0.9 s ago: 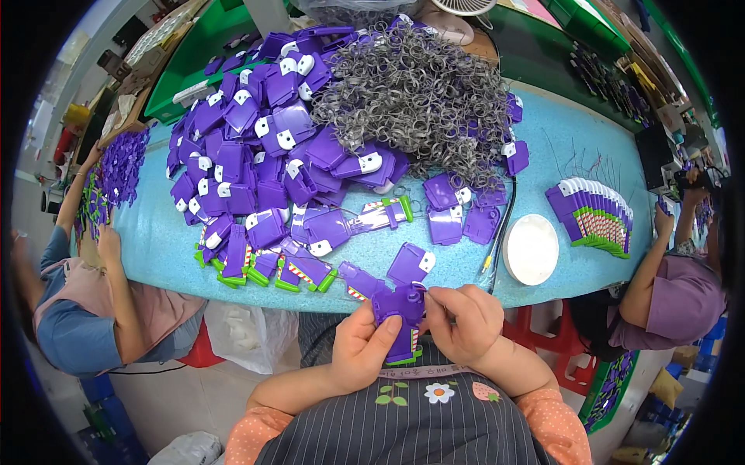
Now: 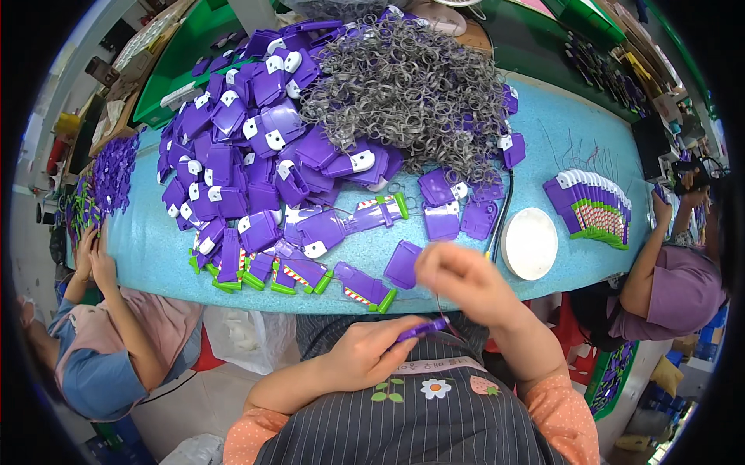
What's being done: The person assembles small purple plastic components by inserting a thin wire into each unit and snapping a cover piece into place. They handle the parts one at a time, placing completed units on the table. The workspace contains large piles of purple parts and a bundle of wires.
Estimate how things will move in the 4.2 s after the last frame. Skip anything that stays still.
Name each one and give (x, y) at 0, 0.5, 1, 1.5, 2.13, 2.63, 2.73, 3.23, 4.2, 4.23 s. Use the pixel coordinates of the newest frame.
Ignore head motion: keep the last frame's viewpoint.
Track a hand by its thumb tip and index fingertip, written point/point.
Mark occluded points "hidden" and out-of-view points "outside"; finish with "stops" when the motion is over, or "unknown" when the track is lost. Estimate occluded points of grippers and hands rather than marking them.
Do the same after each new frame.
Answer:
purple toy body with striped edge and green end: (419, 331) (402, 308) (386, 306) (381, 322) (394, 292) (396, 254) (383, 257) (428, 325) (391, 347) (392, 345)
second purple toy body with striped edge and green end: (378, 213) (378, 213) (378, 213) (378, 213) (414, 250) (414, 228) (414, 228) (414, 228) (400, 208) (399, 206)
small metal coil spring: hidden hidden hidden hidden hidden (534, 254) (523, 253) (453, 309) (400, 322) (401, 318)
thin wire: (439, 305) (404, 268) (370, 233) (366, 247) (382, 212) (408, 231) (413, 236) (443, 258) hidden hidden
left hand: (411, 341)/(420, 318) (398, 316)/(397, 291) (386, 311)/(386, 282) (377, 326)/(385, 294) (384, 283)/(394, 263) (382, 241)/(391, 221) (379, 252)/(383, 227) (425, 328)/(438, 298) (386, 346)/(396, 319) (386, 346)/(397, 317)
right hand: (424, 277)/(426, 280) (413, 305)/(402, 283) (396, 299)/(385, 286) (391, 188)/(408, 185) (454, 262)/(458, 267) (542, 261)/(547, 263) (535, 261)/(540, 262) (470, 312)/(468, 308) (402, 276)/(426, 242) (401, 275)/(425, 240)

